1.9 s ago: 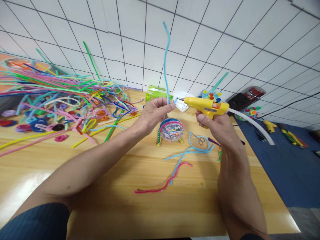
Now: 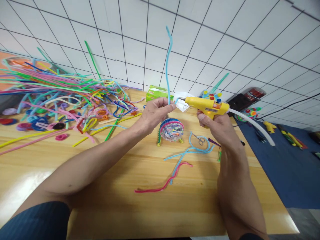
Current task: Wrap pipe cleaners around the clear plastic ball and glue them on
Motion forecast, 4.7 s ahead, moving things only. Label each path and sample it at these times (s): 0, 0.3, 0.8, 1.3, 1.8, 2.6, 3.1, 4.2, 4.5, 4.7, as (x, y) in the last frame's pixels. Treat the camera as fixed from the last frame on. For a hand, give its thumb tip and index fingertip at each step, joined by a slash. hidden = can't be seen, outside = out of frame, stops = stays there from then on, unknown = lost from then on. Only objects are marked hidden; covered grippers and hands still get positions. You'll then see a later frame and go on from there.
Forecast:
yellow hot glue gun: (207, 106) (207, 106) (207, 106) (206, 106) (207, 106) (201, 116) hidden (205, 118) hidden hidden
light blue pipe cleaner: (166, 71) (167, 71) (167, 70) (165, 70) (166, 71) (169, 73) (170, 72) (190, 68) (209, 100) (219, 106)
left hand: (181, 105)/(170, 110) (179, 105)/(169, 110) (178, 105)/(169, 110) (179, 105)/(168, 110) (179, 105)/(168, 110) (180, 109)/(171, 111) (182, 109)/(172, 112) (189, 118)/(179, 120) (196, 137)/(184, 136) (196, 140)/(184, 138)

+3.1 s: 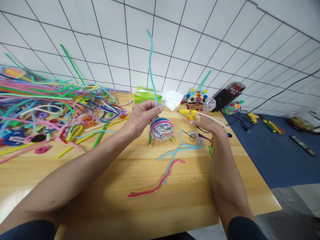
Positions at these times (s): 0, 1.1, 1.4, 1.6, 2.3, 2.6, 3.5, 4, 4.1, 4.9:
light blue pipe cleaner: (150, 73) (169, 68) (190, 98) (199, 103) (195, 105) (195, 106) (179, 110) (179, 109) (179, 109) (181, 111)
left hand: (167, 108)/(158, 113) (173, 117)/(165, 119) (181, 135)/(171, 135) (182, 137)/(172, 136) (175, 127)/(171, 129) (173, 127)/(169, 127) (168, 111)/(162, 113) (167, 109)/(162, 113) (168, 110)/(162, 113) (173, 110)/(171, 107)

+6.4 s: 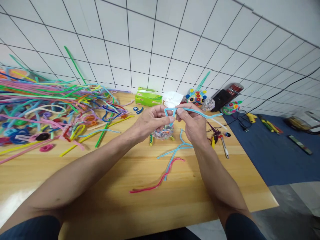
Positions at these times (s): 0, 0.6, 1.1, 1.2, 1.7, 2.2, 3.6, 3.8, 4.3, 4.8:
light blue pipe cleaner: (182, 109) (180, 110) (180, 110) (180, 110) (179, 107) (179, 104) (177, 104) stops
left hand: (180, 121)/(171, 117) (181, 119)/(170, 115) (182, 120)/(169, 115) (182, 120)/(170, 115) (180, 117)/(168, 111) (176, 111)/(166, 112) (171, 116)/(169, 112) (170, 113)/(168, 113) (172, 116)/(169, 113) (170, 117)/(169, 114)
right hand: (176, 109)/(176, 109) (174, 110)/(173, 110) (171, 112)/(172, 111) (172, 112)/(171, 110) (176, 107)/(176, 107) (166, 112)/(169, 110) (173, 113)/(174, 110) stops

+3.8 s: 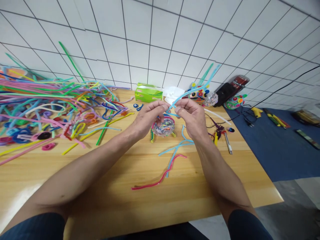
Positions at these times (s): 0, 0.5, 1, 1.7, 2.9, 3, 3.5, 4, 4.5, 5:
light blue pipe cleaner: (178, 99) (177, 100) (176, 100) (175, 102) (175, 102) (175, 102) (175, 107) (170, 119) (177, 117) (174, 122)
left hand: (171, 109)/(169, 109) (172, 111)/(170, 109) (171, 113)/(170, 109) (173, 112)/(168, 115) (172, 114)/(168, 117) (171, 114)/(167, 117) (167, 114)/(165, 117) (166, 114)/(162, 118) (177, 116)/(167, 116) (180, 118)/(167, 118)
right hand: (174, 110)/(174, 106) (173, 109)/(174, 106) (174, 110)/(174, 106) (173, 112)/(172, 109) (173, 113)/(173, 110) (173, 113)/(173, 110) (169, 112)/(171, 110) (173, 112)/(167, 113) (172, 110)/(169, 111) (169, 112)/(168, 114)

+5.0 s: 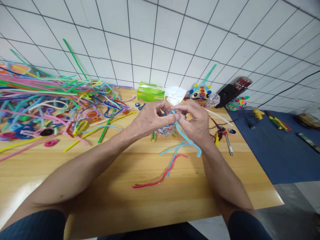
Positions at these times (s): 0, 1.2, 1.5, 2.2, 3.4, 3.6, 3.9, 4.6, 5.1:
light blue pipe cleaner: (177, 122) (172, 121) (173, 120) (174, 120) (174, 121) (173, 120) (173, 120) (173, 108) (174, 108)
left hand: (183, 118)/(170, 117) (182, 118)/(174, 117) (182, 118)/(173, 114) (182, 117)/(174, 115) (181, 119)/(175, 115) (182, 117)/(174, 116) (181, 115)/(173, 117) (175, 101)/(166, 104) (176, 102)/(167, 104)
right hand: (172, 112)/(171, 114) (174, 112)/(175, 108) (174, 113)/(176, 108) (175, 112)/(178, 108) (175, 112)/(177, 107) (175, 112)/(177, 108) (174, 112)/(177, 108) (170, 112)/(174, 113) (170, 112)/(174, 117)

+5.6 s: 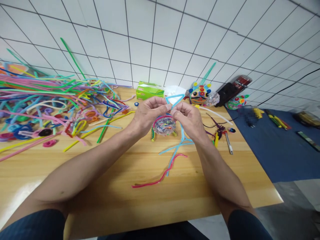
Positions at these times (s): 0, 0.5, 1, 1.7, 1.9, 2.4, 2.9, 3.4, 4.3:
left hand: (177, 107)/(167, 105) (175, 101)/(167, 105) (171, 102)/(163, 103) (172, 109)/(167, 108) (172, 108)/(168, 109) (178, 114)/(173, 117) (178, 105)/(170, 111) (178, 108)/(170, 115) (178, 111)/(173, 111)
right hand: (172, 112)/(174, 115) (173, 113)/(173, 115) (176, 109)/(170, 107) (172, 112)/(168, 110) (176, 106)/(174, 107) (177, 105)/(177, 109) (174, 108)/(174, 107) (173, 110)/(172, 110) (173, 110)/(175, 108)

